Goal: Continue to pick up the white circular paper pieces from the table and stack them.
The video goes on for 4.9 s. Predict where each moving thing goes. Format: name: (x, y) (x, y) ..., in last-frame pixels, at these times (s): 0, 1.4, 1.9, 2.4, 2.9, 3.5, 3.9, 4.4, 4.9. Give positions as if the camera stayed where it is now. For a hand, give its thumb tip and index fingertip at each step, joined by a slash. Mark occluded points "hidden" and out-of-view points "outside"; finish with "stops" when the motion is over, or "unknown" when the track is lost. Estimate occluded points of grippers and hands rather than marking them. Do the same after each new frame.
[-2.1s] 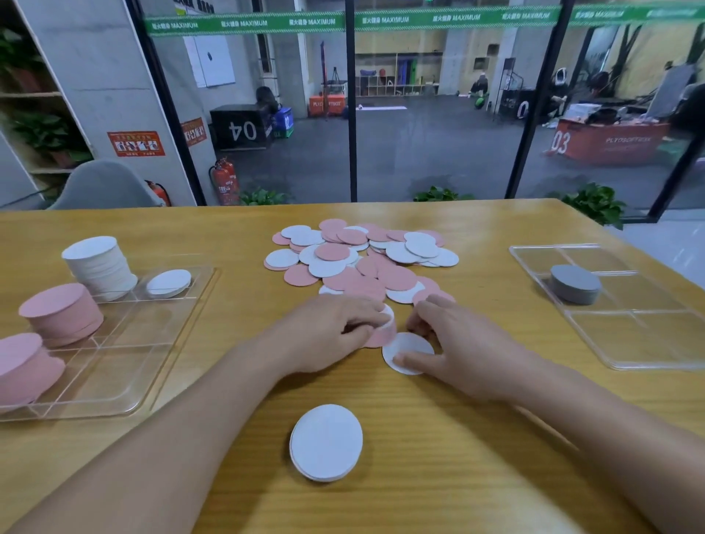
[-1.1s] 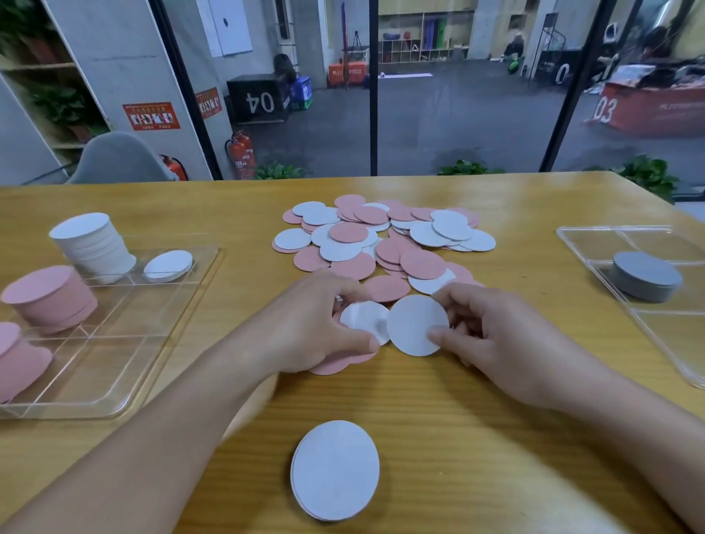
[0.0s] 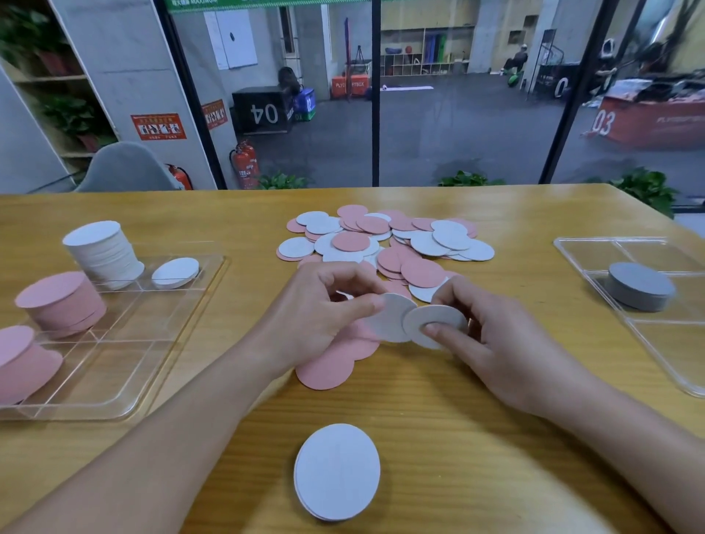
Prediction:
white paper disc: hidden (368, 288) (391, 320) hidden hidden hidden hidden hidden hidden
white paper disc: hidden (353, 314) (353, 312) (354, 310) (357, 296) (384, 319) hidden hidden hidden
bunch of pink and white paper discs: (335, 241) (335, 241) (335, 241) (335, 241) (335, 241) (335, 241) (340, 235) (343, 243) (352, 288)
left hand: (374, 301)/(379, 301) (343, 271)/(348, 280) (375, 303)/(378, 302) (355, 306)/(348, 297) (345, 282)/(347, 271) (368, 306)/(374, 296) (377, 244)/(365, 226) (365, 229)/(341, 221) (352, 274)/(342, 250)
right hand: (431, 328)/(446, 325) (421, 341)/(426, 338) (428, 327)/(434, 319) (421, 340)/(446, 343) (423, 338)/(452, 346) (426, 333)/(436, 326) (420, 340)/(442, 341) (423, 342)/(436, 341) (420, 344)/(442, 345)

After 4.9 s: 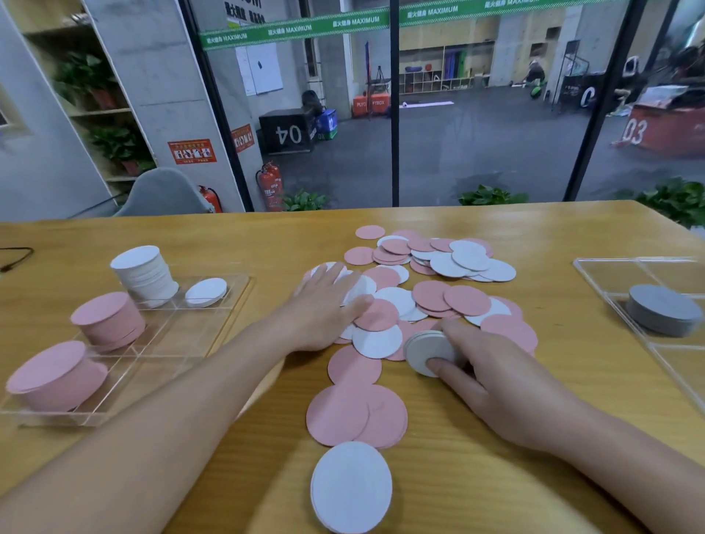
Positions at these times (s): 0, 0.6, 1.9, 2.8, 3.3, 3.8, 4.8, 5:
bunch of pink and white paper discs: (366, 310) (348, 312) (348, 312) (348, 312) hidden hidden hidden hidden
white paper disc: hidden (333, 325) (403, 354) hidden hidden hidden hidden hidden
white paper disc: hidden (391, 349) hidden (393, 344) (373, 326) (368, 343) hidden hidden
left hand: (368, 295)/(359, 271) (338, 340)/(337, 316) (379, 348)/(403, 343) (399, 356)/(396, 327) (350, 306)/(356, 316) (361, 327)/(369, 313) (373, 354)/(362, 332) (379, 353)/(373, 324)
right hand: (432, 366)/(453, 367) (431, 365)/(452, 368) (428, 371)/(428, 361) (431, 369)/(442, 368) (432, 371)/(439, 367) (431, 369)/(430, 353) stops

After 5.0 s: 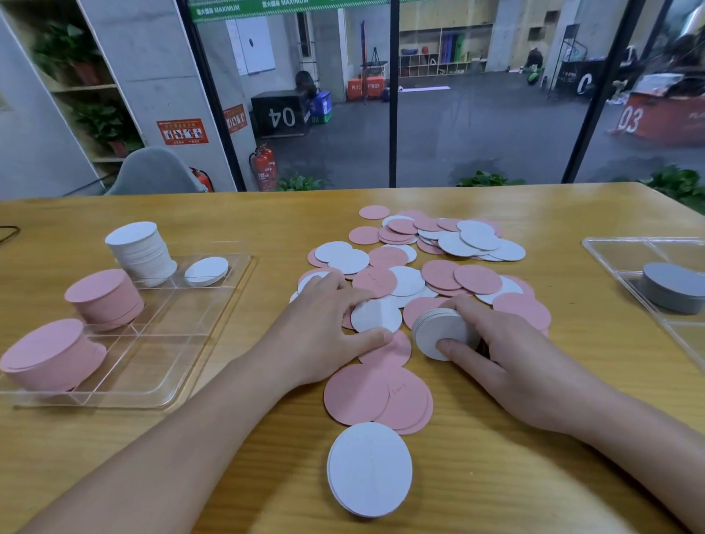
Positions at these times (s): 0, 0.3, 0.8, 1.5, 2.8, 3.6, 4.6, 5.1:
white paper disc: (376, 317) (375, 317) (398, 318) hidden hidden hidden hidden hidden
white paper disc: (314, 282) (314, 282) (314, 282) (324, 286) (382, 302) hidden hidden hidden
white paper disc: hidden hidden hidden hidden hidden (322, 303) (372, 302) (412, 328)
left hand: (393, 331)/(384, 301) (394, 333)/(372, 320) (379, 303)/(379, 309) (332, 290)/(332, 269) (366, 303)/(371, 284) (335, 308)/(333, 290) (352, 289)/(355, 303) (376, 319)/(409, 321)
right hand: (445, 346)/(443, 332) (445, 347)/(446, 337) (444, 345)/(456, 340) (444, 345)/(450, 337) (444, 348)/(449, 341) (441, 350)/(454, 346) stops

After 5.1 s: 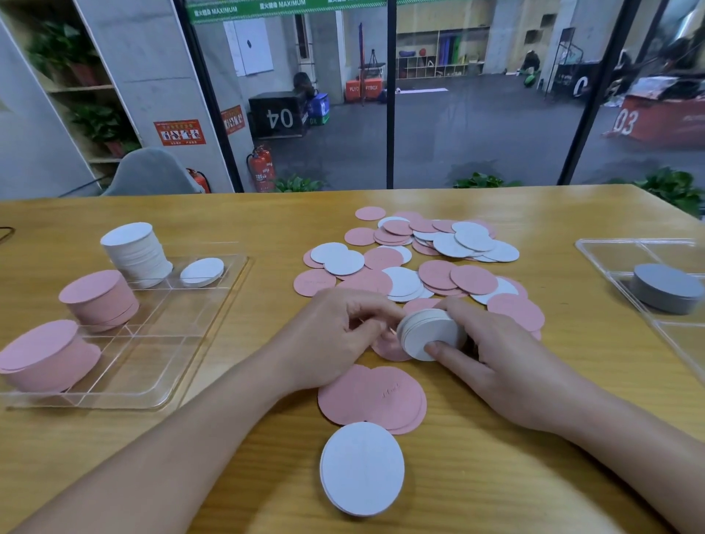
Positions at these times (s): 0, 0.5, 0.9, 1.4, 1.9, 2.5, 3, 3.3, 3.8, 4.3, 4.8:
white paper disc: (401, 281) (402, 285) (386, 296) (377, 278) (387, 306) (411, 324) hidden hidden hidden hidden hidden
white paper disc: hidden hidden hidden (390, 295) hidden hidden (384, 299) (382, 298) (390, 291) (417, 323) hidden
white paper disc: hidden hidden hidden hidden hidden hidden (404, 297) (404, 297) (404, 297) (404, 297) (385, 300)
left hand: (370, 320)/(403, 321) (398, 292)/(387, 303) (389, 309)/(372, 273) (358, 273)/(355, 275) (372, 298)/(376, 286) (391, 298)/(406, 310) (375, 304)/(378, 306) (384, 306)/(369, 284) (374, 289)/(377, 288) (389, 311)/(420, 314) (365, 299)/(362, 314)
right hand: (433, 348)/(446, 345) (435, 349)/(446, 343) (434, 347)/(440, 339) (436, 347)/(447, 344) (437, 349)/(440, 343) (434, 351)/(432, 339) (437, 347)/(434, 340) (438, 347)/(433, 336) (442, 343)/(448, 336) stops

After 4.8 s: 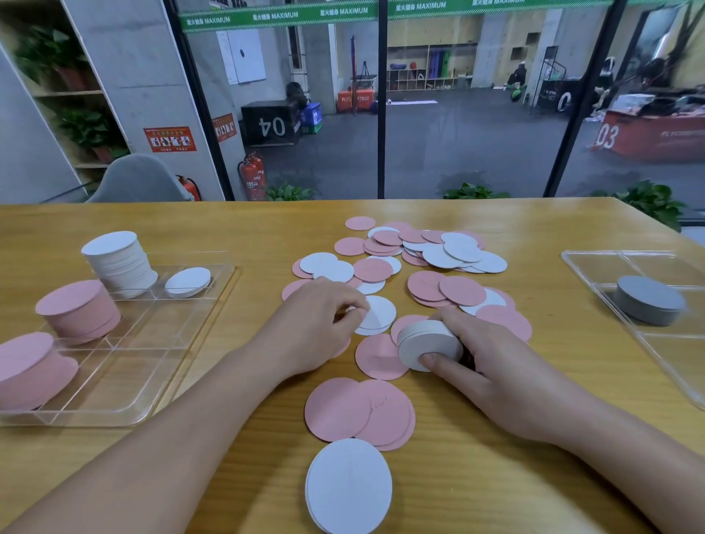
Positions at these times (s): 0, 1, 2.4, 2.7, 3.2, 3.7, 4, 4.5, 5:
small stack of white paper discs: (430, 345) (429, 344) (348, 466) (349, 468) (348, 474) stops
thin stack of white paper discs: (371, 325) (371, 325) (366, 321) (365, 322) (365, 318) (395, 313) (407, 316) (415, 325) (423, 330)
white paper disc: (318, 262) (318, 262) (318, 262) (318, 262) (318, 262) (318, 262) (327, 269) (339, 295) (350, 290)
left hand: (354, 310)/(351, 325) (365, 305)/(367, 308) (364, 318)/(361, 307) (363, 310)/(353, 318) (355, 309)/(349, 308) (369, 293)/(371, 305) (335, 279)/(336, 265) (339, 303)/(340, 274) (333, 278)/(333, 279)
right hand: (430, 358)/(433, 350) (429, 359)/(438, 353) (367, 443)/(370, 457) (365, 442)/(372, 448) (401, 331)/(405, 332) (394, 320)/(396, 324) (413, 316)/(426, 333) (429, 314)/(425, 326) (425, 344)/(417, 301)

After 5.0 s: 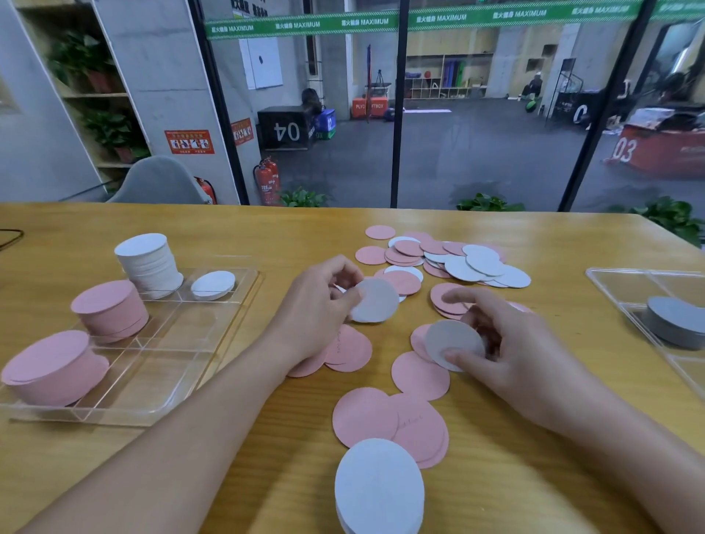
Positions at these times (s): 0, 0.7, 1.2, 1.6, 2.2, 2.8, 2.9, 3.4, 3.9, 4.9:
thin stack of white paper discs: (454, 345) (457, 342) (456, 332) (439, 344) stops
white paper disc: (373, 299) (386, 314) (421, 326) (434, 342) hidden hidden hidden hidden hidden hidden
white paper disc: hidden hidden hidden hidden (370, 302) (377, 304) (389, 305) (418, 341) hidden hidden
white paper disc: hidden hidden hidden hidden (377, 323) (377, 323) (377, 323) (376, 321) (375, 319) (401, 322)
left hand: (359, 287)/(360, 289) (378, 297)/(378, 297) (396, 307)/(397, 311) (404, 317)/(401, 319) (361, 309)/(365, 305) (375, 312)/(367, 288) (376, 302)/(374, 293) (404, 323)/(416, 327) (384, 327)/(370, 302) (383, 297)/(382, 312)
right hand: (453, 358)/(446, 315) (454, 339)/(468, 352) (463, 323)/(465, 349) (439, 352)/(439, 354) (442, 347)/(452, 360) (443, 346)/(453, 360) (444, 344)/(451, 352) (443, 352)/(453, 356) (440, 354)/(450, 355) (445, 347)/(453, 348)

